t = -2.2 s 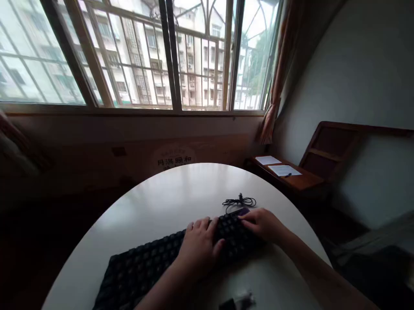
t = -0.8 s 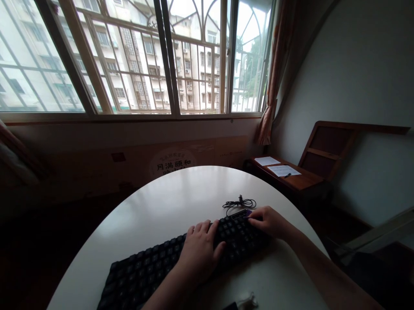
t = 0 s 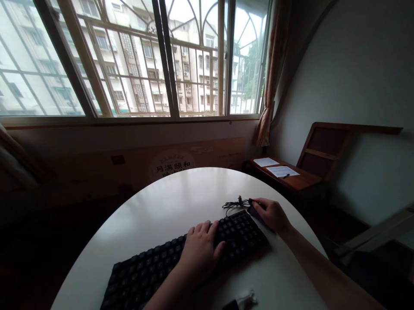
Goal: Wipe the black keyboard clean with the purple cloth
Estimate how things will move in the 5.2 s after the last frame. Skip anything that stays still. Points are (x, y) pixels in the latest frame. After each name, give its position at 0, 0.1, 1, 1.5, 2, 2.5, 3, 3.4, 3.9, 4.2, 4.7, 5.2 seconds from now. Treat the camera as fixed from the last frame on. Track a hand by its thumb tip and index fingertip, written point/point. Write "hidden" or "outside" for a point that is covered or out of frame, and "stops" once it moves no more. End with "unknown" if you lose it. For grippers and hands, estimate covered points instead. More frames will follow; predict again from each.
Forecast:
purple cloth: (258, 215) (262, 213) (249, 213) (250, 213) (249, 212) (252, 213) (251, 213) (248, 211) (247, 210) (253, 210) (261, 216) (271, 203)
left hand: (224, 242)/(219, 222) (224, 242)/(219, 221) (225, 243)/(220, 222) (224, 242)/(219, 222) (225, 242)/(220, 222) (225, 243)/(220, 222) (224, 243)/(220, 222) (225, 243)/(220, 222) (224, 242)/(220, 222) (224, 242)/(220, 222) (224, 244)/(220, 222) (234, 241)/(231, 220)
right hand: (254, 203)/(250, 203) (259, 198)/(256, 197) (245, 217)/(241, 207) (246, 217)/(240, 208) (245, 215)/(240, 208) (247, 216)/(240, 209) (249, 218)/(240, 207) (247, 215)/(240, 209) (245, 213)/(240, 210) (248, 209)/(245, 206) (255, 219)/(253, 210) (267, 194)/(264, 190)

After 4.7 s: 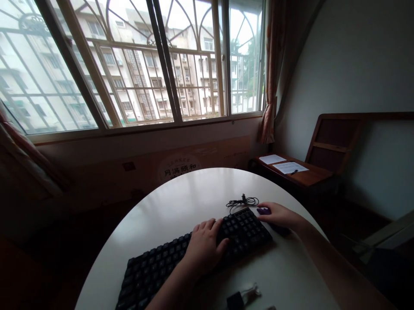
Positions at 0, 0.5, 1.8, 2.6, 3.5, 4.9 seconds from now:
purple cloth: (265, 212) (273, 199) (155, 261) (155, 266) (156, 256) (152, 260)
left hand: (227, 240)/(223, 220) (237, 236)/(234, 217) (166, 232)/(168, 233) (168, 227)/(167, 239) (145, 219)/(151, 223) (124, 224)/(142, 224)
right hand: (259, 215)/(257, 207) (269, 190)/(266, 187) (161, 261)/(158, 261) (160, 281)/(153, 283) (156, 279)/(151, 275) (156, 275)/(155, 269)

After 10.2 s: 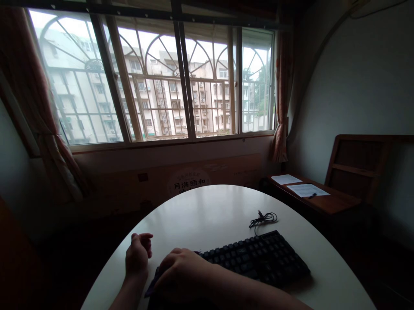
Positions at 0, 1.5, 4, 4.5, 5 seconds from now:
purple cloth: (153, 283) (156, 283) (164, 273) stops
left hand: (137, 233)/(151, 236) (142, 232)/(151, 237) (169, 265)/(165, 269) (169, 265)/(166, 268) (167, 267)/(164, 268)
right hand: (160, 294)/(153, 291) (162, 297)/(155, 294) (174, 303)/(164, 299) (173, 301)/(165, 300) (174, 303)/(166, 301)

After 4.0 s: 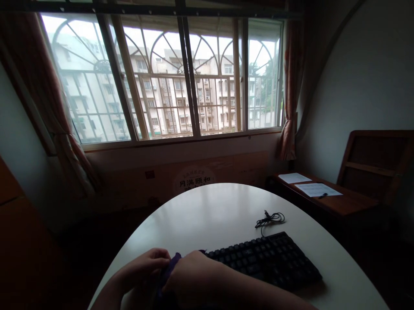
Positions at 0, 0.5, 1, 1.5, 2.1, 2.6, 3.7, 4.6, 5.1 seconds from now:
purple cloth: (169, 271) (170, 268) (169, 270) (168, 271) (169, 271) (169, 271) (178, 274) (174, 273) (173, 270)
right hand: (179, 301)/(169, 296) (178, 300)/(170, 298) (179, 301)/(171, 299) (179, 301)/(169, 299) (180, 301)/(167, 299) (178, 302)/(169, 300) (193, 284)/(172, 291) (186, 297)/(176, 301) (180, 309)/(176, 304)

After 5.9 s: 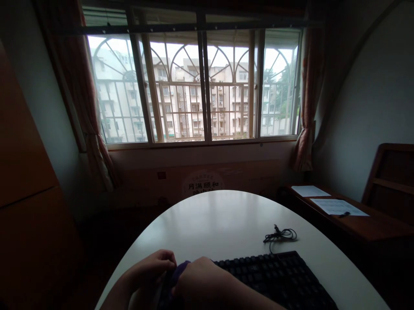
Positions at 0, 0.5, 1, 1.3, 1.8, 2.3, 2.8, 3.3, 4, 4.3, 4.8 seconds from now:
purple cloth: (179, 273) (180, 274) (181, 275) (184, 279) (189, 279) (189, 277) (196, 278) stops
left hand: (177, 267)/(175, 269) (177, 268)/(175, 269) (180, 268)/(176, 270) (180, 274)/(181, 274) (178, 279)/(182, 275) (178, 279)/(182, 275) (180, 276)/(181, 275) (190, 252)/(188, 255) (193, 241)/(187, 249) (193, 237)/(187, 245) (191, 241)/(188, 248)
right hand: (186, 309)/(180, 302) (190, 307)/(183, 301) (188, 305)/(179, 301) (198, 294)/(177, 296) (198, 297)/(185, 300) (198, 300)/(184, 301) (210, 290)/(193, 293) (199, 296)/(190, 296) (201, 299)/(193, 293) stops

